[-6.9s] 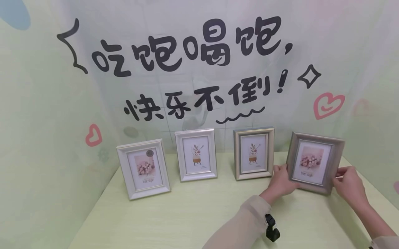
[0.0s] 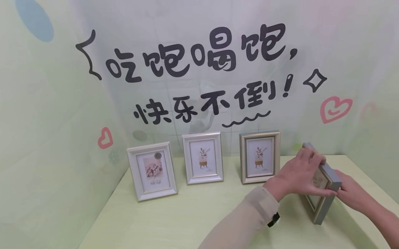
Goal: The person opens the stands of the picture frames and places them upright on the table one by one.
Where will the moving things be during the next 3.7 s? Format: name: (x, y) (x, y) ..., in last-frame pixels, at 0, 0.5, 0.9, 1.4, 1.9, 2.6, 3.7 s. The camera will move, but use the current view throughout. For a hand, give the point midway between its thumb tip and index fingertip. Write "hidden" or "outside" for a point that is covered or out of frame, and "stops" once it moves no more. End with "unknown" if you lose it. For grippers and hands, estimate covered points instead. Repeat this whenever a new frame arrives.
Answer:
dark gray picture frame with pink flower photo: (319, 184) (319, 184) (318, 184) (320, 184) (321, 184) (326, 178) (321, 163)
left hand: (320, 178) (320, 178) (319, 178) (321, 179) (324, 173) (297, 170) (309, 180)

